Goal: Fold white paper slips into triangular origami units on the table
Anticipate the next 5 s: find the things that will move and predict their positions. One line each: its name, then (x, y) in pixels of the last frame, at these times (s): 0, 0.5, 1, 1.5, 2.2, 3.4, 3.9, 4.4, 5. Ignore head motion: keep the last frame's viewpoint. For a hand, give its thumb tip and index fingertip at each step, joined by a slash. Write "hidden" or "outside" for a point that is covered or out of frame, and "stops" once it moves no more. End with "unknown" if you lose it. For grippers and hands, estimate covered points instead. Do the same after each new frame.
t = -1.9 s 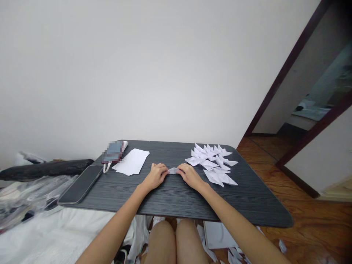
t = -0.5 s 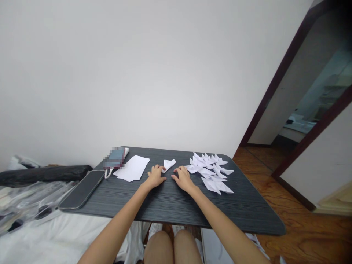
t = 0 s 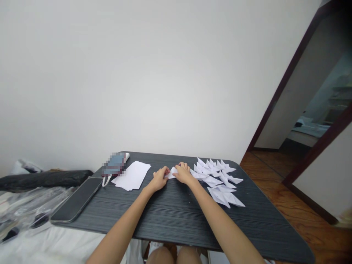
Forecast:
folded white paper origami piece: (172, 173) (178, 164) (180, 163) (178, 165) (181, 164) (184, 168) (181, 160) (178, 159) (180, 162)
left hand: (167, 179)/(170, 174) (171, 161)/(174, 164) (173, 163)/(176, 162) (174, 165)/(175, 166) (173, 164)/(173, 164) (175, 166)/(177, 164) (174, 163)/(175, 163) (170, 160)/(170, 158) (174, 164)/(174, 160)
right hand: (174, 174)/(175, 169) (184, 164)/(183, 163) (186, 164)/(184, 163) (184, 167)/(181, 167) (193, 165)/(189, 161) (192, 165)/(189, 164) (188, 161)/(187, 164) stops

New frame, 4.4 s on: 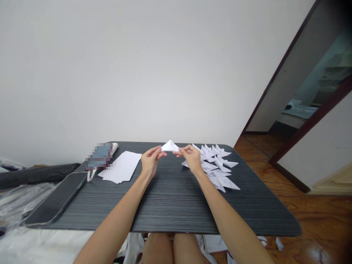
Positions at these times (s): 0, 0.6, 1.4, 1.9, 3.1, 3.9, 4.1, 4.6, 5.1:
folded white paper origami piece: (170, 147) (173, 150) (173, 155) (171, 153) (173, 155) (170, 153) (171, 154) (172, 155) (173, 157)
left hand: (161, 149)/(161, 146) (166, 153)/(165, 148) (169, 159)/(168, 153) (171, 159)/(170, 147) (171, 158)/(173, 156) (165, 153)/(168, 149) (166, 152)/(169, 150) (172, 157)/(169, 149) (172, 155)/(174, 156)
right hand: (180, 148)/(183, 151) (180, 151)/(180, 151) (181, 151)/(182, 155) (168, 159)/(166, 157) (173, 156)/(173, 160) (175, 155)/(171, 150) (176, 155)/(171, 152) (175, 158)/(174, 154) (176, 155)/(177, 160)

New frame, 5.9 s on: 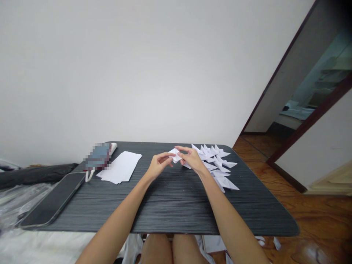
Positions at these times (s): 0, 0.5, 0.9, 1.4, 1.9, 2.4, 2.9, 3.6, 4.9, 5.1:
left hand: (174, 159)/(176, 156) (171, 157)/(173, 154) (171, 157)/(172, 154) (171, 156)/(172, 152) (172, 156)/(172, 153) (172, 156)/(172, 153) (172, 156)/(171, 149) (172, 157)/(171, 149) (171, 157)/(171, 157) (169, 156)/(169, 156)
right hand: (178, 154)/(175, 147) (178, 159)/(174, 154) (178, 156)/(177, 152) (179, 153)/(181, 155) (177, 154)/(177, 153) (176, 154)/(177, 157) (177, 154)/(179, 150) (176, 157)/(177, 159) (177, 159)/(171, 158) (178, 159)/(172, 155)

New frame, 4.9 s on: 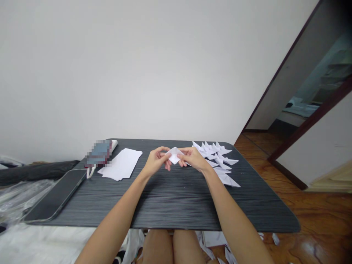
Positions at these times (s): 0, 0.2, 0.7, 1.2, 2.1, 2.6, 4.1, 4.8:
folded white paper origami piece: (174, 155) (174, 156) (174, 158) (175, 157) (173, 164) (172, 154) (170, 157) (171, 153)
left hand: (172, 154)/(172, 154) (170, 153)/(169, 153) (169, 152)/(170, 155) (170, 155)/(174, 157) (174, 160)/(171, 168) (170, 154)/(172, 154) (168, 155)/(170, 153) (168, 152)/(170, 148)
right hand: (177, 156)/(172, 155) (179, 156)/(172, 152) (180, 157)/(175, 157) (179, 152)/(178, 154) (172, 157)/(171, 161) (173, 154)/(173, 146) (174, 154)/(169, 151) (177, 153)/(171, 151)

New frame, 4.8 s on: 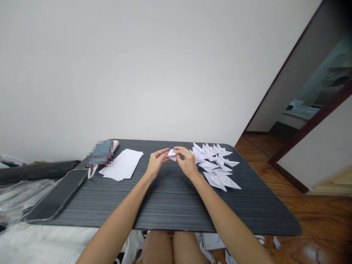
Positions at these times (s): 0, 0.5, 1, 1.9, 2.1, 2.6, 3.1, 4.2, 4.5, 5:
left hand: (169, 153)/(171, 150) (173, 155)/(175, 156) (178, 161)/(178, 163) (180, 165)/(179, 168) (181, 163)/(179, 167) (172, 156)/(174, 164) (172, 159)/(174, 155) (167, 152)/(169, 151) (173, 163)/(172, 157) (173, 163)/(174, 158)
right hand: (178, 155)/(172, 152) (178, 153)/(173, 148) (174, 154)/(173, 156) (175, 152)/(176, 159) (176, 151)/(176, 159) (174, 153)/(172, 158) (173, 157)/(170, 159) (180, 150)/(175, 151) (181, 156)/(177, 153) (177, 161)/(174, 159)

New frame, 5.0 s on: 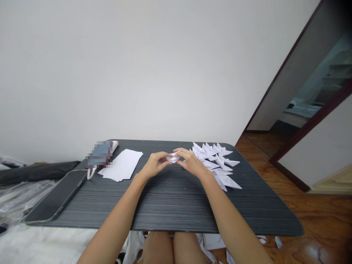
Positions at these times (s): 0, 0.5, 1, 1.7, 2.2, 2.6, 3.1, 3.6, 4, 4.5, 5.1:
folded white paper origami piece: (173, 158) (173, 154) (173, 153) (173, 154) (171, 154) (173, 153) (186, 153) hidden hidden hidden hidden
white paper slip: (123, 164) (123, 164) (123, 164) (123, 164) (123, 164) (123, 164) (123, 164) (124, 162) (146, 153) (173, 151) (177, 154)
left hand: (172, 163)/(174, 158) (171, 159)/(173, 156) (172, 156)/(169, 146) (169, 151)/(172, 153) (161, 147)/(166, 153) (167, 152)/(171, 152) (152, 150)/(153, 146) (140, 160)/(135, 158) (146, 148)/(147, 150) (163, 153)/(164, 152) (163, 152)/(165, 153)
right hand: (176, 161)/(173, 159) (176, 158)/(175, 158) (176, 155)/(178, 144) (179, 148)/(177, 152) (180, 148)/(178, 152) (181, 149)/(176, 151) (193, 148)/(189, 148) (178, 157)/(174, 157) (176, 156)/(174, 158) (178, 150)/(175, 151) (181, 150)/(181, 144)

